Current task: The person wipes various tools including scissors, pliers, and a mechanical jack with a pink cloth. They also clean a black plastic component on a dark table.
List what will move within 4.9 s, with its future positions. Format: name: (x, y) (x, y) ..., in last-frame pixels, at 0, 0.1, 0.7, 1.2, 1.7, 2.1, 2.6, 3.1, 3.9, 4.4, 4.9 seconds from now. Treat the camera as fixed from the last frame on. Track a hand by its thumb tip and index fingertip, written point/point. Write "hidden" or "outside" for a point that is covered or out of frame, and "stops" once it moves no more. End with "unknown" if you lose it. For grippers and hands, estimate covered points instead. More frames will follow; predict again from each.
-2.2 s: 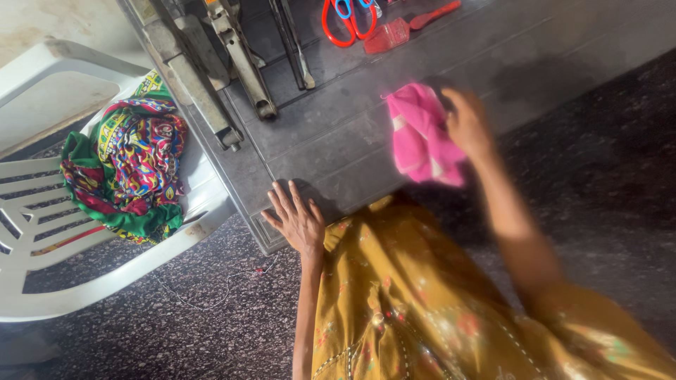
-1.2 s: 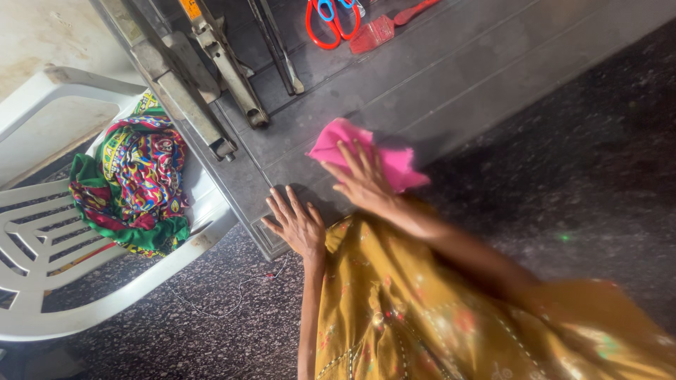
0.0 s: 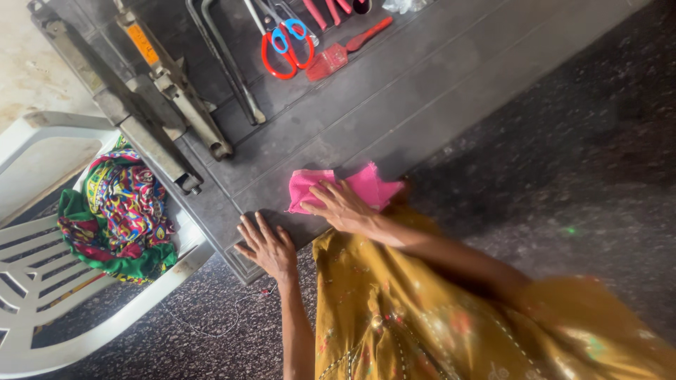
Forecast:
pink cloth: (343, 190) (348, 185) (399, 142) (481, 98) (526, 87) (404, 131) (476, 83) (434, 85) (450, 51) (474, 36) (511, 15)
left hand: (277, 226)/(254, 213) (276, 226)/(255, 213) (341, 177)/(325, 159) (342, 176)/(326, 157) (344, 177)/(326, 158) (360, 151)/(343, 133) (362, 147)/(342, 128) (363, 146)/(344, 128) (363, 146)/(343, 127) (360, 149)/(341, 130) (359, 150)/(339, 132)
right hand: (326, 217)/(302, 202) (332, 209)/(307, 197) (379, 156)/(364, 138) (461, 110)/(458, 75) (512, 91)/(517, 52) (386, 145)/(368, 126) (454, 94)/(449, 62) (411, 97)/(400, 67) (424, 64)/(413, 33) (449, 43)/(444, 11) (487, 19)/outside

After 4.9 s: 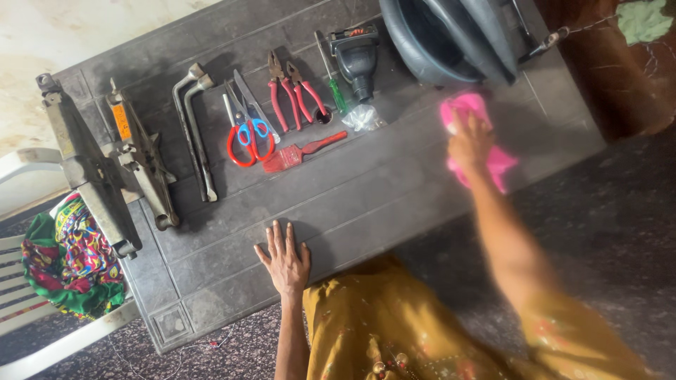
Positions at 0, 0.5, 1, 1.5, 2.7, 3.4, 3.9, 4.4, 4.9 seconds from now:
pink cloth: (474, 140) (489, 157) (466, 184) (463, 187) (227, 100) (116, 103) (86, 74) (88, 70) (150, 48)
left hand: (302, 243)/(286, 224) (302, 244)/(287, 224) (301, 248)/(285, 228) (307, 253)/(290, 235) (116, 202)/(72, 192) (76, 184)/(27, 178) (59, 181)/(14, 175) (55, 180)/(12, 174) (69, 182)/(30, 176)
right hand: (453, 139)/(455, 110) (467, 153)/(473, 124) (445, 181)/(447, 154) (443, 180)/(441, 159) (225, 114)/(200, 111) (122, 136)/(122, 145) (94, 95)/(101, 97) (87, 82)/(78, 100) (150, 61)/(138, 81)

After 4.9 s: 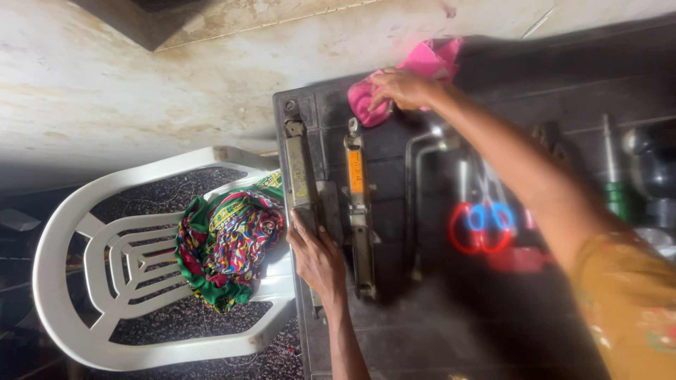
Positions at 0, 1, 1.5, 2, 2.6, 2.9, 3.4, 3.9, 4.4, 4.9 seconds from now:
pink cloth: (404, 80) (504, 108) (611, 88) (546, 93) (517, 93) (562, 89) (598, 82) (649, 84) (653, 58) outside
left hand: (318, 226)/(288, 210) (323, 227)/(294, 209) (436, 273)/(432, 252) (461, 277)/(454, 254) (466, 278)/(457, 254) (467, 278)/(457, 254) (467, 276)/(456, 255) (470, 275)/(457, 253) (474, 278)/(459, 255) (472, 280)/(456, 260)
right hand: (395, 92)/(373, 107) (492, 129)/(469, 128) (583, 84)/(584, 64) (536, 99)/(499, 91) (514, 102)/(480, 100) (561, 92)/(520, 81) (594, 95)/(560, 81) (670, 92)/(613, 80) (637, 60)/(655, 33) outside

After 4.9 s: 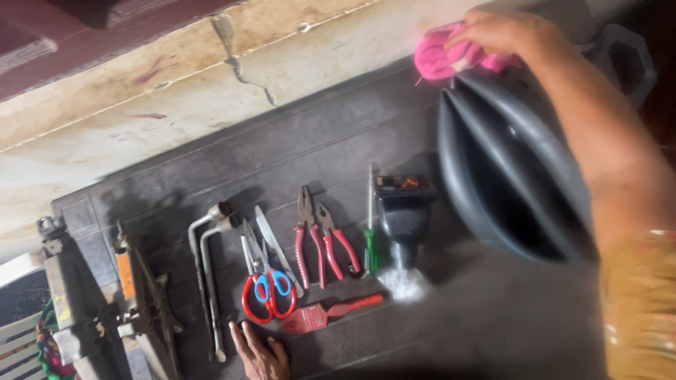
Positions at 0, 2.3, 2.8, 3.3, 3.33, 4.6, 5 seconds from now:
pink cloth: (465, 51) outside outside outside outside (529, 275) (514, 276)
right hand: (473, 53)/(450, 48) outside outside outside (674, 331)/outside (512, 286)/(529, 261) (496, 278)/(492, 260)

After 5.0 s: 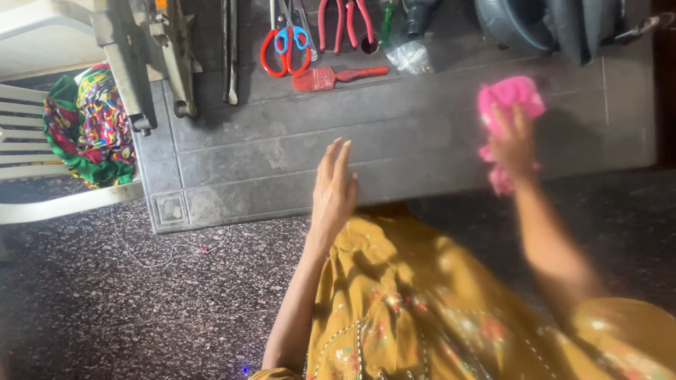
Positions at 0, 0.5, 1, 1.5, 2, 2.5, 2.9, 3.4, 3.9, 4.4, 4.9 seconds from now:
pink cloth: (510, 125) (437, 133) (416, 142) (393, 158) (376, 175) (398, 156) (405, 147) (398, 143) (398, 130) (381, 128) (348, 134)
left hand: (354, 180)/(351, 147) (326, 188)/(305, 168) (326, 187)/(307, 167) (327, 187)/(307, 167) (325, 188)/(305, 168) (326, 189)/(306, 168) (325, 191)/(306, 170) stops
right hand: (493, 132)/(493, 108) (424, 146)/(417, 121) (407, 156)/(397, 133) (387, 169)/(370, 153) (380, 186)/(356, 175) (409, 157)/(417, 123) (416, 142)/(411, 123) (382, 141)/(390, 107) (370, 129)/(376, 98) (358, 132)/(345, 108) (326, 142)/(309, 119)

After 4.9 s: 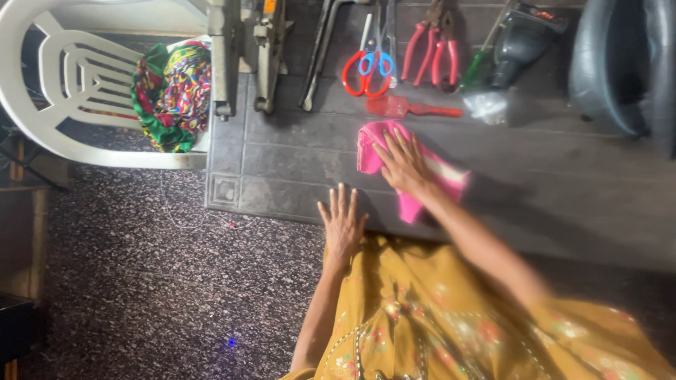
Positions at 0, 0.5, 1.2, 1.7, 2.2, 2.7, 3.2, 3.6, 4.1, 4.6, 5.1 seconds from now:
pink cloth: (407, 167) (378, 155) (312, 162) (280, 161) (287, 187) (319, 204) (351, 201) (388, 199) (449, 203) (495, 204) (515, 193)
left hand: (366, 215)/(352, 189) (306, 211)/(288, 192) (267, 194)/(250, 178) (270, 196)/(251, 181) (251, 194)/(232, 183) (264, 190)/(251, 178) (305, 188)/(293, 168) (316, 191)/(304, 169) (320, 192)/(307, 170) (324, 190)/(312, 169) (379, 174)/(371, 147)
right hand: (383, 167)/(375, 142) (355, 157)/(348, 131) (287, 168)/(273, 146) (259, 174)/(239, 153) (264, 196)/(240, 186) (295, 215)/(280, 209) (323, 202)/(311, 192) (365, 190)/(353, 169) (424, 184)/(422, 160) (472, 181)/(478, 160) (499, 173)/(512, 151)

